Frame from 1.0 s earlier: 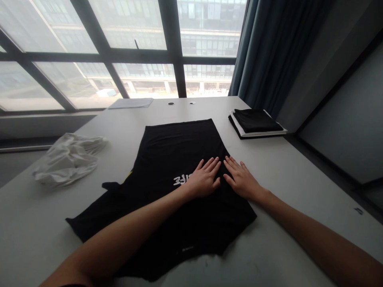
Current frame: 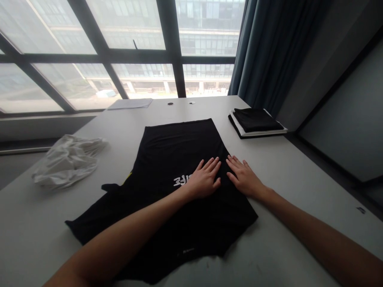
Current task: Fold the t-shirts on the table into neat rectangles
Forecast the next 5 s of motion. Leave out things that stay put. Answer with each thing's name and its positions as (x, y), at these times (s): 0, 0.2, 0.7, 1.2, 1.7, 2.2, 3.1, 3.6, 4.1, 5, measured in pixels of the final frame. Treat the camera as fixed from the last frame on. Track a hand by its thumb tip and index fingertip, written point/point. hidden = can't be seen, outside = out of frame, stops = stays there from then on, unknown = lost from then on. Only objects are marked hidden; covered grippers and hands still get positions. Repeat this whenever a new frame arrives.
left hand: (220, 179)/(222, 163) (223, 180)/(225, 163) (229, 190)/(228, 168) (229, 191)/(229, 169) (228, 190)/(227, 168) (221, 177)/(221, 162) (221, 178)/(221, 162) (221, 178)/(221, 163) (222, 179)/(221, 162) (211, 160)/(211, 148)
right hand: (229, 173)/(225, 160) (231, 169)/(227, 154) (229, 173)/(224, 160) (229, 173)/(224, 160) (228, 173)/(224, 160) (227, 172)/(224, 158) (225, 181)/(220, 164) (228, 200)/(220, 175) (242, 211)/(227, 189) (236, 166)/(230, 154)

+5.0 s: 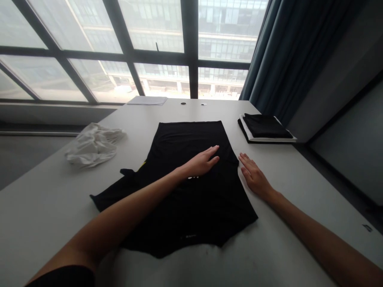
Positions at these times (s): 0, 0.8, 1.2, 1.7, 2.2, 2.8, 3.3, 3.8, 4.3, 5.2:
left hand: (219, 158)/(219, 148) (98, 199)/(96, 193) (95, 198)/(98, 193) (154, 206)/(163, 200) (129, 177)/(137, 175) (144, 170)/(145, 169) (147, 169)/(146, 173) (137, 173)/(143, 171) (148, 213)/(160, 197) (155, 187)/(159, 171)
right hand: (242, 168)/(237, 155) (138, 197)/(132, 192) (135, 179)/(132, 182) (148, 169)/(151, 165) (158, 169)/(153, 163) (141, 223)/(139, 218) (146, 216)/(149, 220) (154, 172)/(153, 169) (157, 169)/(156, 165) (168, 198)/(167, 201)

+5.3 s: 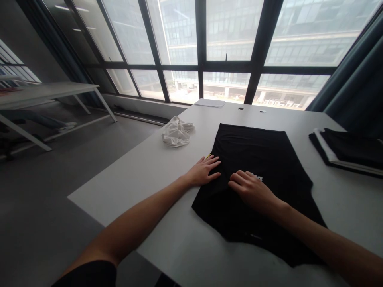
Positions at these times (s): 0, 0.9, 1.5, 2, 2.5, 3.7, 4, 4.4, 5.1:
left hand: (220, 175)/(222, 162) (202, 157)/(207, 150) (213, 169)/(216, 157) (215, 172)/(217, 159) (212, 166)/(213, 157) (223, 180)/(227, 165) (224, 175)/(225, 160) (224, 175)/(224, 160) (221, 172)/(221, 160)
right hand: (234, 188)/(232, 190) (219, 172)/(216, 160) stops

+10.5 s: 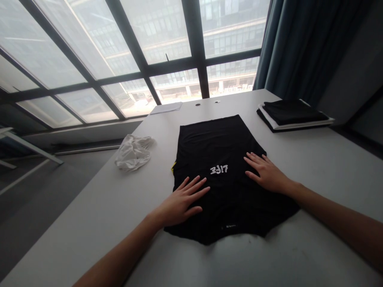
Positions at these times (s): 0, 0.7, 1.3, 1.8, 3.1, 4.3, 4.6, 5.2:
black t-shirt with white lettering and yellow graphic: (220, 171) (220, 171) (220, 171) (220, 171) (219, 169) (218, 158) stops

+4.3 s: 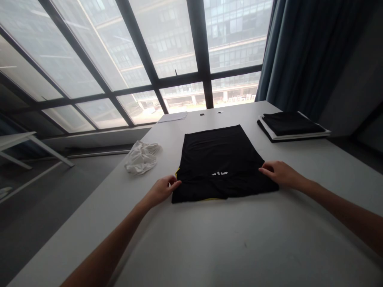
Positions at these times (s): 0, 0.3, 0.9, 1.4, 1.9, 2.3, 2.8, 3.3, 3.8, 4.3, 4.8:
black t-shirt with white lettering and yellow graphic: (220, 165) (220, 166) (220, 165) (219, 158) (219, 154) stops
left hand: (181, 181)/(177, 185) (184, 184)/(177, 188) (184, 183)/(183, 179) (180, 160)/(182, 156) (184, 152)/(187, 149) (185, 152)/(189, 150) (195, 150)/(197, 146) unknown
right hand: (259, 168)/(262, 173) (259, 174)/(262, 178) (260, 172)/(261, 175) (255, 147)/(253, 148) (247, 140)/(246, 141) (244, 142)/(243, 142) (234, 141)/(236, 139) (230, 150)/(232, 143) (223, 162)/(222, 153) (240, 150)/(242, 145) (230, 157)/(231, 149)

